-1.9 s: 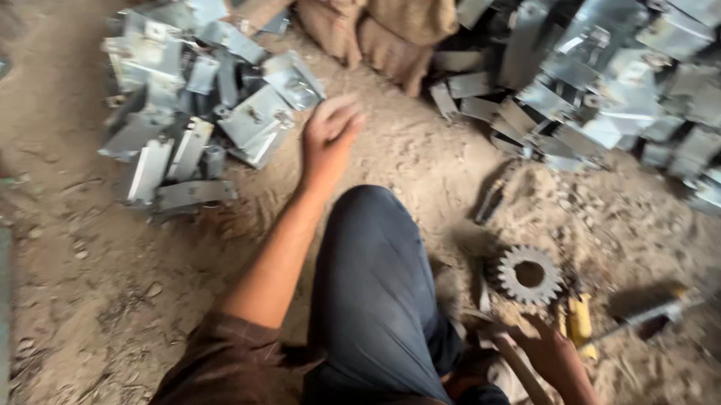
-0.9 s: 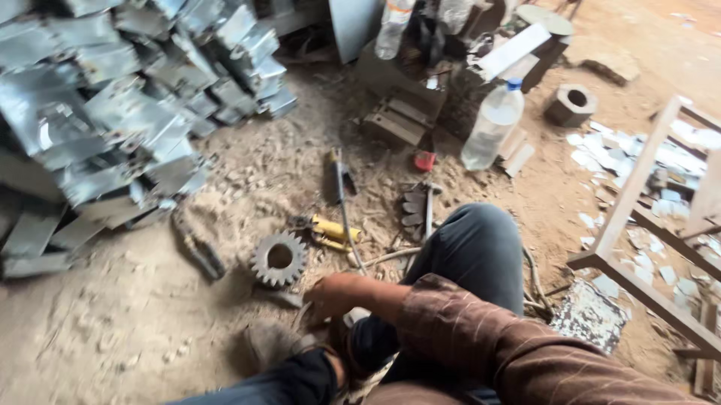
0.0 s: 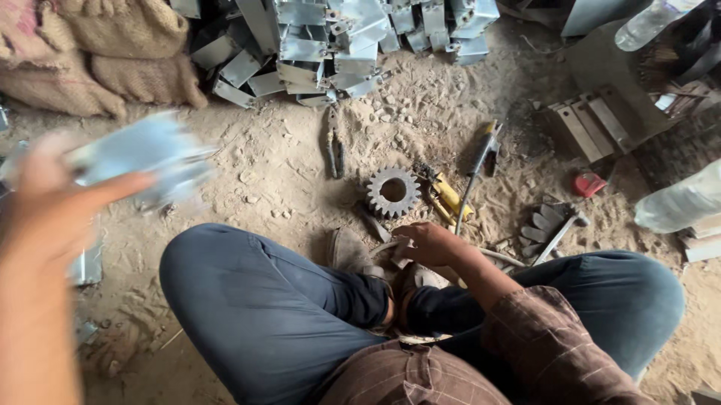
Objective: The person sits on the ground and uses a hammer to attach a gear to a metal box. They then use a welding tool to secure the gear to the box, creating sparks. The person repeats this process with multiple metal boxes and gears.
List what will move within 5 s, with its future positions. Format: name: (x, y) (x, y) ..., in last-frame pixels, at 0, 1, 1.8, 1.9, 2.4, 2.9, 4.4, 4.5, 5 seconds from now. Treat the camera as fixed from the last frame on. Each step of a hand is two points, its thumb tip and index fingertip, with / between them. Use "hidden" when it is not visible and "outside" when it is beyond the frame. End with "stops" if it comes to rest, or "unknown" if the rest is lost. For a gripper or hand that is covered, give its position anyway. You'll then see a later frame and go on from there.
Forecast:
galvanized metal box: (141, 160) (369, 175) (373, 163) (374, 163) (373, 163) (373, 166) (361, 169) (362, 174) (362, 167)
wooden-handled hammer: (397, 252) (462, 180) (438, 176) (433, 178) (419, 186) (416, 177) (413, 162) stops
left hand: (161, 172)/(107, 129) (365, 196)/(365, 155) (380, 194)/(379, 149) (379, 192)/(379, 152) (382, 199)/(379, 154) (379, 198)/(376, 157) (342, 194)/(343, 158) (340, 196)/(341, 159) (343, 191)/(344, 160)
right hand: (399, 252)/(392, 231) (455, 197)/(458, 199) (436, 185)/(435, 205) (425, 189)/(424, 205) (414, 191)/(423, 207) (411, 178)/(415, 198) (406, 167)/(408, 187) stops

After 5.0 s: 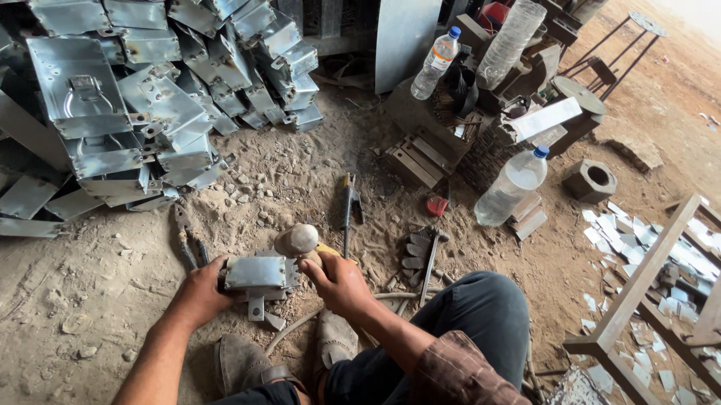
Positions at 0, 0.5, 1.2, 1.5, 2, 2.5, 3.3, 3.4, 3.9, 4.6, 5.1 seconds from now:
galvanized metal box: (256, 277) (258, 273) (299, 261) (298, 264) (298, 263) (298, 264) (299, 264) (299, 264) (298, 265) (299, 264) (303, 259)
wooden-handled hammer: (309, 254) (308, 254) (298, 278) (287, 288) (291, 285) (291, 286) (291, 287) (291, 287) (290, 288) (291, 285) (299, 279)
left hand: (244, 294)/(237, 259) (238, 292)/(236, 254) (288, 287)/(273, 265) (286, 285)/(272, 266) (289, 287)/(276, 266) (288, 284)/(275, 268) (284, 282)/(272, 268) (285, 283)/(274, 268) (285, 283)/(272, 268) (289, 285)/(275, 265) (290, 287)/(272, 262)
right hand: (302, 260)/(313, 272) (304, 259)/(317, 281) (292, 296)/(305, 299) (286, 308)/(311, 304) (289, 304)/(316, 306) (289, 305)/(317, 307) (290, 306)/(315, 307) (289, 307)/(314, 306) (288, 308)/(313, 306) (288, 302)/(310, 308) (292, 297)/(313, 300)

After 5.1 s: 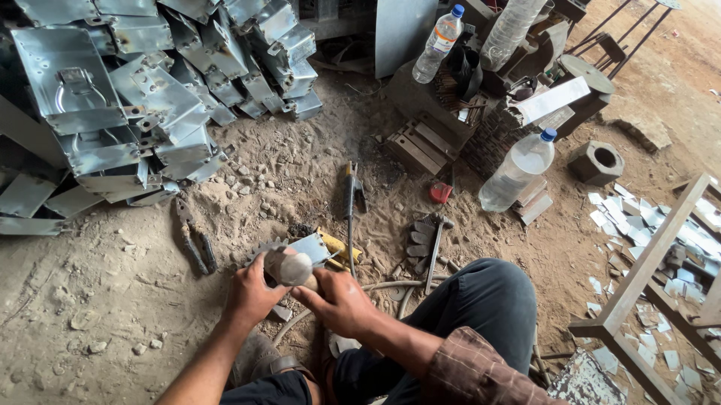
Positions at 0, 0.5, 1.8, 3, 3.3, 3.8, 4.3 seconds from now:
galvanized metal box: (302, 253) (294, 269) (299, 257) (303, 261) (305, 263) (306, 258) (302, 257)
wooden-handled hammer: (300, 275) (318, 269) (286, 270) (274, 264) (278, 264) (279, 256) (283, 264)
left hand: (289, 281)/(270, 255) (292, 288)/(271, 260) (280, 288)/(264, 273) (288, 295)/(275, 275) (289, 297)/(274, 269) (289, 297)/(272, 267) (287, 289)/(264, 258)
right hand: (294, 293)/(314, 296) (312, 278)/(317, 293) (285, 288)/(305, 297) (275, 280)/(297, 295) (276, 279)/(296, 294) (277, 271)/(294, 287) (278, 272)/(285, 284)

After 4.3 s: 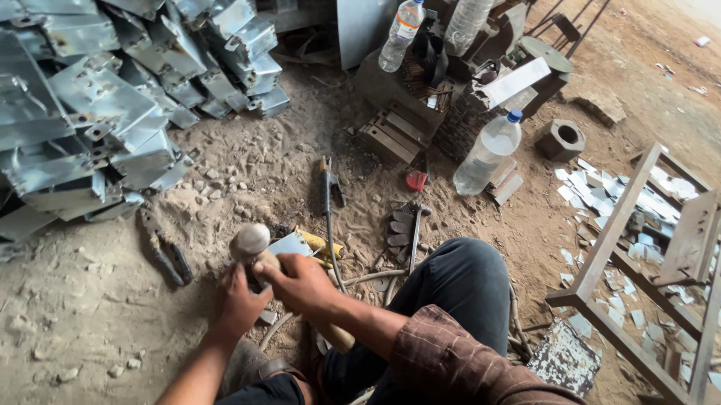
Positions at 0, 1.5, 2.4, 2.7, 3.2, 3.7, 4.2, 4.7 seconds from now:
galvanized metal box: (284, 251) (246, 284) (237, 284) (236, 279) (245, 282) (248, 253) (253, 245) (256, 243)
wooden-handled hammer: (261, 258) (312, 249) (300, 266) (293, 259) (291, 259) (308, 216) (311, 231) (305, 251)
left hand: (272, 284)/(245, 256) (249, 297)/(261, 264) (256, 298)/(257, 255) (259, 299)/(257, 258) (245, 288)/(256, 268) (239, 285)/(239, 252) (267, 270)/(256, 271) (277, 268)/(270, 268)
right hand: (257, 266)/(266, 278) (308, 257)/(303, 255) (291, 272)/(306, 290) (287, 267)/(302, 279) (286, 257)/(300, 278) (303, 219)/(307, 242) (304, 234)/(310, 254) (301, 256)/(309, 271)

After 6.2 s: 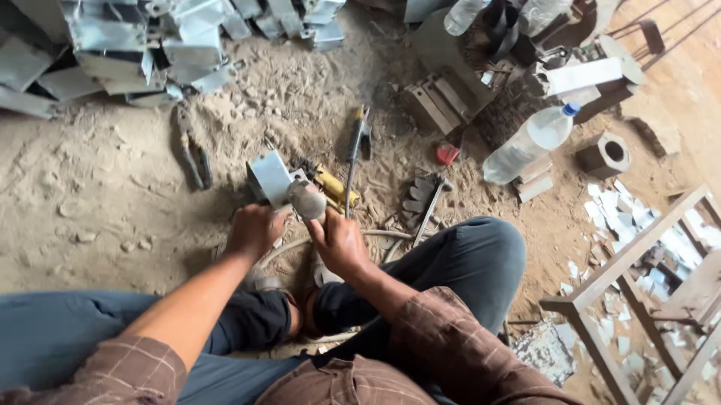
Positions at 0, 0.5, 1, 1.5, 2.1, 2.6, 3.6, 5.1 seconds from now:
galvanized metal box: (272, 180) (279, 182) (271, 182) (276, 193) (264, 213) (266, 219) (276, 215) (252, 188)
wooden-handled hammer: (309, 209) (311, 220) (303, 220) (331, 207) (326, 209) (311, 196) (351, 205) (313, 223)
left hand: (292, 218)/(282, 223) (287, 216)/(279, 214) (278, 201)/(281, 196) (254, 186)/(258, 186) (260, 181)/(267, 184) (265, 185)/(272, 190) (299, 200)/(283, 183) (279, 197)/(280, 197)
right hand: (314, 223)/(328, 225) (312, 232)/(325, 226) (304, 232)/(321, 235) (327, 215)/(330, 223) (320, 215)/(322, 246) (308, 198)/(310, 223) (348, 197)/(346, 221) (310, 223)/(322, 242)

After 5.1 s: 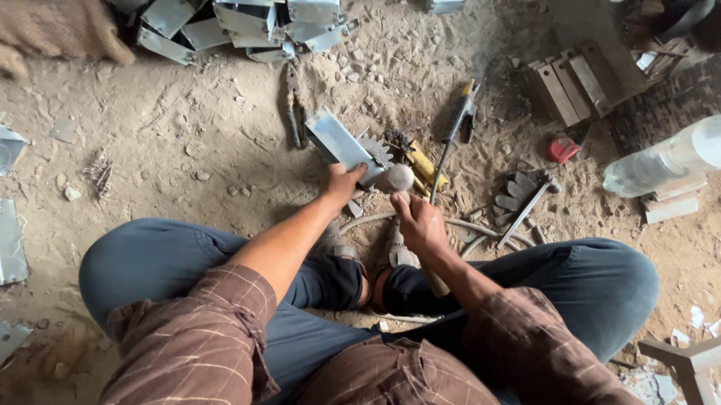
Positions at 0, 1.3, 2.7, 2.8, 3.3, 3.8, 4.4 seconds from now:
galvanized metal box: (341, 146) (338, 181) (338, 180) (334, 179) (354, 140) (373, 148) (374, 152)
wooden-handled hammer: (399, 194) (434, 172) (399, 171) (404, 165) (452, 162) (433, 175) (413, 186)
left hand: (366, 160)/(367, 159) (346, 141)/(349, 150) (365, 172)/(358, 170) (361, 173)/(362, 169) (368, 145)/(360, 132) (384, 178)/(378, 176) (388, 180)/(375, 185)
right hand: (397, 193)/(404, 214) (431, 173)/(421, 193) (394, 170)/(400, 190) (397, 168)/(401, 197) (450, 157)/(439, 184) (425, 184)/(428, 205) (404, 195)/(420, 205)

